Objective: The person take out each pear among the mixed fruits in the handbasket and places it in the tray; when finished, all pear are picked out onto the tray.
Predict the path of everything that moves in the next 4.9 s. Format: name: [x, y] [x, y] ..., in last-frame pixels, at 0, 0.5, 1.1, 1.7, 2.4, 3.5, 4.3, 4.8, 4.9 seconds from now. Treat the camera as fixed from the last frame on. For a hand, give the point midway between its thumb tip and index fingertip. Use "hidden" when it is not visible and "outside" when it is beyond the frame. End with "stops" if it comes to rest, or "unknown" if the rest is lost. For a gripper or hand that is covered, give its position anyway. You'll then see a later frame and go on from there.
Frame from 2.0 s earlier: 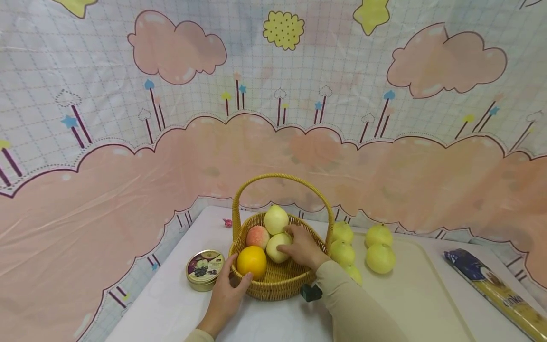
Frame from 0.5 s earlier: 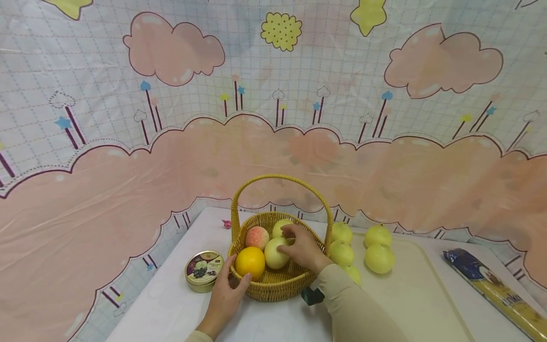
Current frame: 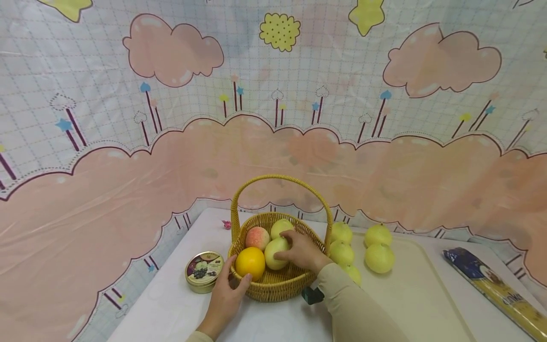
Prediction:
pale yellow-green pear: [277, 254] [277, 257] [281, 247] [294, 250] [341, 270] [375, 285] [385, 297] [391, 291] [392, 291]
right hand: [271, 244] [268, 252] [272, 242] [284, 246] [330, 264] [365, 280] [374, 290] [382, 283] [383, 282]

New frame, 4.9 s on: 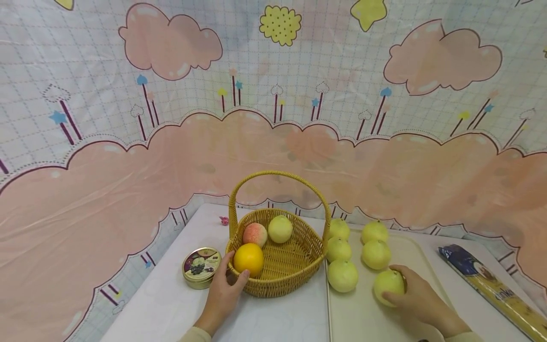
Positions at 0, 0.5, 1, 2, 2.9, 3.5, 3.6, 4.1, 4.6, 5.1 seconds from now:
right hand: [379, 279] [379, 272] [380, 268] [371, 249] [323, 248] [295, 246] [293, 245] [285, 240] [281, 234] [278, 231]

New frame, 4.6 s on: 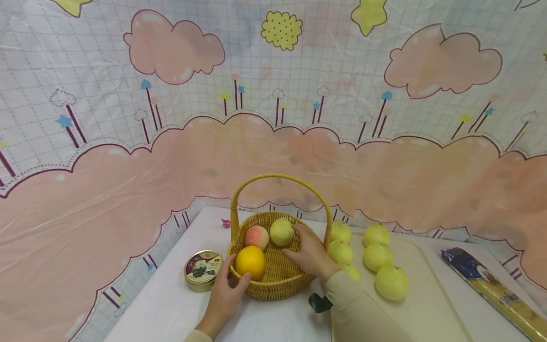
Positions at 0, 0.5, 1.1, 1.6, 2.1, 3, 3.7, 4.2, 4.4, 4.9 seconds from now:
pale yellow-green pear: [282, 232] [282, 232] [282, 232] [281, 232] [281, 235] [281, 238] [280, 242] [279, 246] [279, 245] [279, 250]

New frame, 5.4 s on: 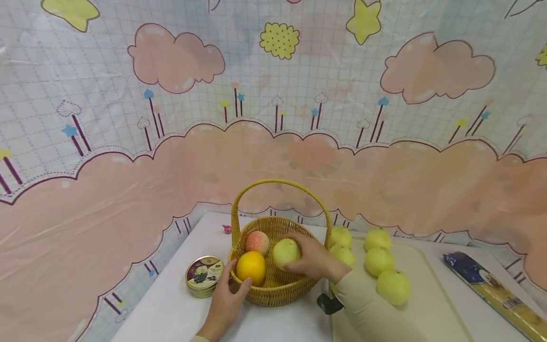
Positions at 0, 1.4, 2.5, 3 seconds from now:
pale yellow-green pear: [287, 254] [361, 288] [374, 303] hidden
right hand: [278, 250] [353, 283] [365, 299] unknown

